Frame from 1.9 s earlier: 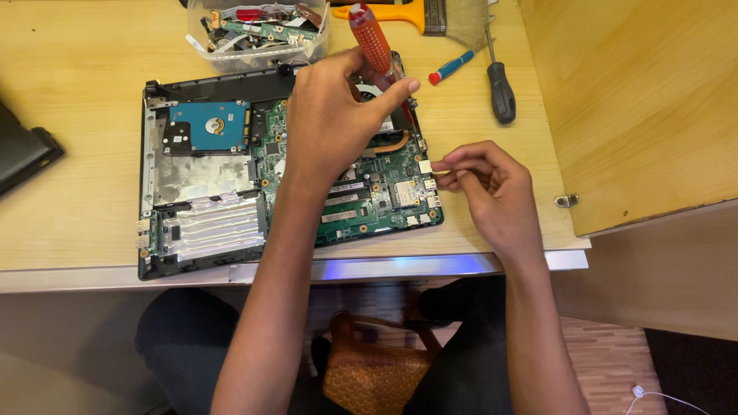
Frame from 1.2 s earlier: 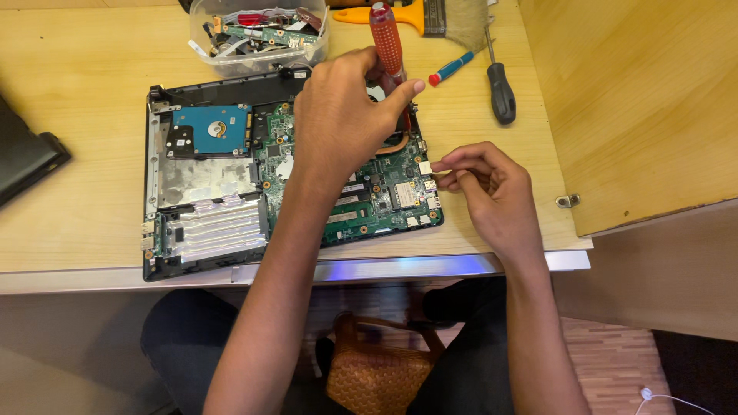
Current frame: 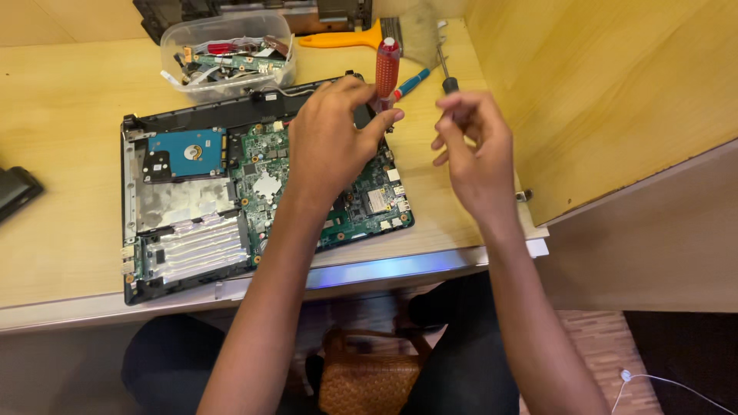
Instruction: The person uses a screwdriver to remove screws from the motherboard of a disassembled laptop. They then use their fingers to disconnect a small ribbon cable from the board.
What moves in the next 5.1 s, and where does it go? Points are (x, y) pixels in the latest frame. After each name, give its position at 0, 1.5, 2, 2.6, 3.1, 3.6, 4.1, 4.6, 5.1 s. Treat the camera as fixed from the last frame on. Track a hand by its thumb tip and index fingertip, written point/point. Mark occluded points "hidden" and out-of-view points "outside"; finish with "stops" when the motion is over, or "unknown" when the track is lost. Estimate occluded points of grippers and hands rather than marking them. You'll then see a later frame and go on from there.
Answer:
red-handled tester screwdriver: (385, 85) (392, 91) (376, 88) (399, 96) (394, 82) (393, 80) (404, 82) (394, 88) (394, 88)
left hand: (403, 111)/(382, 108) (406, 100)/(403, 108) (386, 100)/(372, 103) (425, 113)/(405, 95) (419, 128)/(400, 99) (397, 105)/(403, 84) (420, 118)/(409, 110) (394, 115)/(399, 98) (420, 118)/(391, 126)
right hand: (444, 122)/(441, 107) (394, 51)/(420, 87) (389, 51)/(399, 63) (399, 51)/(402, 45) (393, 74)/(381, 63) (416, 70)/(369, 54) (384, 91)/(384, 68) (398, 98)/(369, 53) (371, 103)/(379, 87)

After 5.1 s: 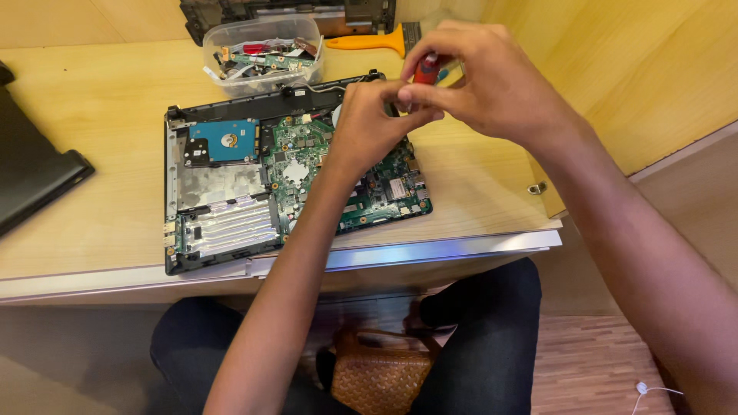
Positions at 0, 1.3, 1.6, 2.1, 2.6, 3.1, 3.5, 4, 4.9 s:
red-handled tester screwdriver: (420, 83) (464, 60) (460, 81) (440, 79) (444, 82) (431, 82) (435, 82) (436, 79) (429, 90)
left hand: (442, 112)/(414, 120) (386, 118)/(391, 103) (377, 122)/(395, 114) (377, 125)/(393, 119) stops
right hand: (399, 95)/(408, 80) (475, 40)/(481, 1) (470, 63)/(477, 20) (443, 65)/(440, 22) (450, 57)/(444, 23) (440, 54)/(435, 24) (440, 55)/(438, 23) (445, 45)/(458, 36) (430, 60)/(443, 56)

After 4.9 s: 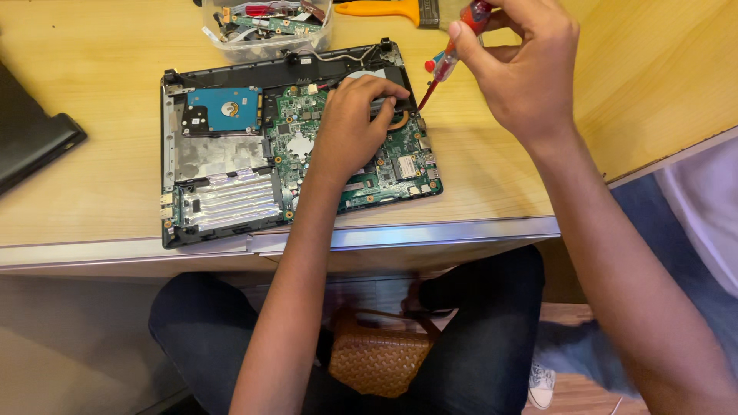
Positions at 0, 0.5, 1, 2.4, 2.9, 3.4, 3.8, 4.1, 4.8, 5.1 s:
red-handled tester screwdriver: (449, 58) (447, 58) (431, 67) (456, 63) (437, 59) (445, 69) (425, 77) (436, 77) (523, 61) (490, 108)
left hand: (389, 101)/(406, 97) (390, 101)/(407, 97) (391, 102)/(408, 99) (391, 97)/(407, 98) (409, 92)/(412, 73) (446, 78)/(443, 32) (439, 72)/(441, 66) (453, 99)/(431, 85) (402, 115)/(396, 80) (400, 102)/(402, 64)
right hand: (453, 23)/(467, 18) (450, 25)/(466, 28) (432, 57)/(423, 5) (470, 37)/(470, 40) (453, 42)/(426, 15) (473, 42)/(459, 36) (440, 43)/(465, 50) (452, 45)/(447, 40) (601, 43)/(546, 57) (550, 106)/(512, 107)

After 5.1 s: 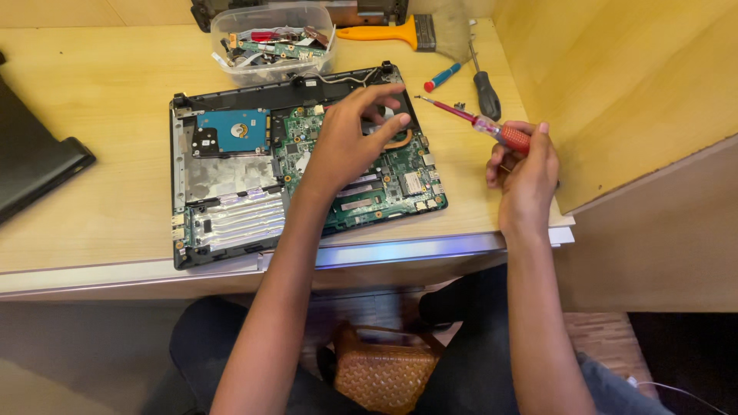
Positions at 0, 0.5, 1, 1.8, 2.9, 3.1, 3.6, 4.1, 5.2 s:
red-handled tester screwdriver: (489, 127) (476, 147) (455, 160) (451, 159) (451, 157) (450, 156) (454, 156) (434, 106) (285, 127)
left hand: (405, 123)/(406, 87) (405, 132)/(411, 127) (413, 138)/(425, 120) (411, 139)/(426, 121) (414, 160)/(422, 137) (413, 160)/(416, 145) (418, 163)/(414, 149) (250, 180)/(245, 161) (228, 182)/(234, 174)
right hand: (546, 125)/(509, 126) (533, 136)/(498, 139) (511, 143)/(478, 152) (501, 144)/(471, 152) (502, 142)/(477, 146) (502, 143)/(477, 146) (515, 139)/(481, 141) (473, 69)/(461, 79) (274, 108)/(288, 107)

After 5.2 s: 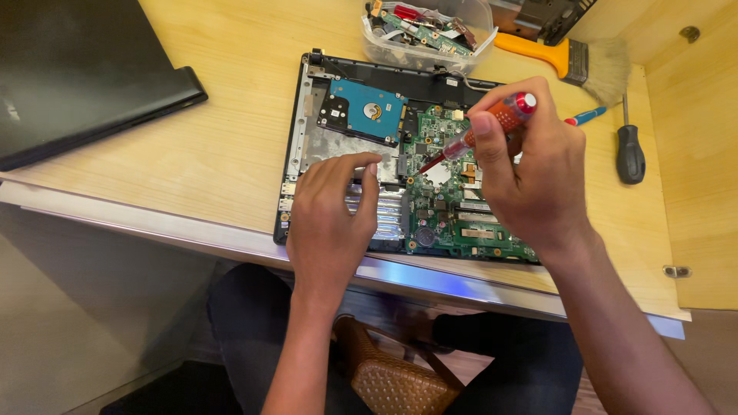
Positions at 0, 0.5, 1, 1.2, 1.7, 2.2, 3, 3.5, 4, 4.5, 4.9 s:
red-handled tester screwdriver: (473, 136) (471, 136) (465, 131) (466, 139) (496, 130) (488, 147) (510, 175) (520, 178) (516, 178) stops
left hand: (371, 170)/(379, 163) (373, 175)/(381, 168) (372, 178)/(380, 171) (372, 181)/(376, 180) (372, 184)/(381, 176) (372, 183)/(380, 178) (409, 203)/(413, 181) (415, 207)/(414, 192) (428, 201)/(431, 196) (469, 200)/(476, 184) (457, 196)/(466, 184)
right hand: (479, 113)/(482, 114) (474, 110)/(480, 117) (488, 123)/(472, 117) (482, 121)/(482, 126) (504, 123)/(506, 110) (493, 145)/(494, 129) (537, 171)/(532, 161) (547, 174)/(536, 163) (544, 174)/(532, 163) (536, 175)/(528, 165) (537, 173)/(527, 165)

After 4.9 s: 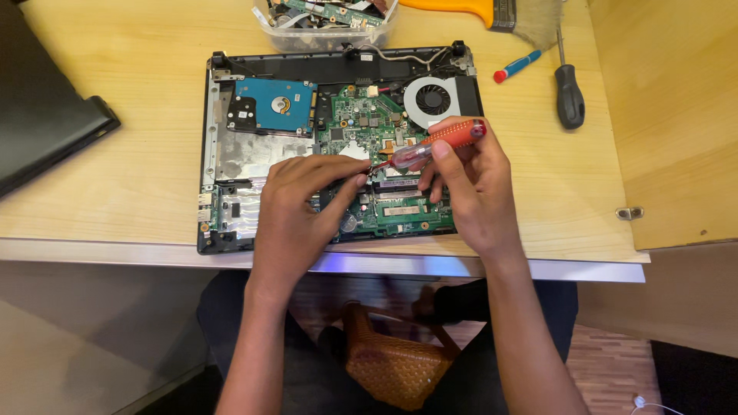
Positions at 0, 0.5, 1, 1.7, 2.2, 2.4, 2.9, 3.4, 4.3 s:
red-handled tester screwdriver: (417, 153) (457, 106) (390, 66) (368, 61) (363, 66) (362, 65) (361, 67) (361, 77) (372, 80)
left hand: (363, 180)/(369, 166) (316, 191)/(319, 183) (311, 195)/(315, 188) (310, 196)/(314, 186) (306, 196)/(311, 186) stops
right hand: (437, 143)/(433, 135) (485, 93)/(477, 87) (395, 50)/(403, 45) (364, 48)/(381, 51) (360, 52)/(382, 54) (362, 46)/(379, 44) (357, 50)/(373, 54) (361, 62)/(373, 59) (377, 66)/(382, 58)

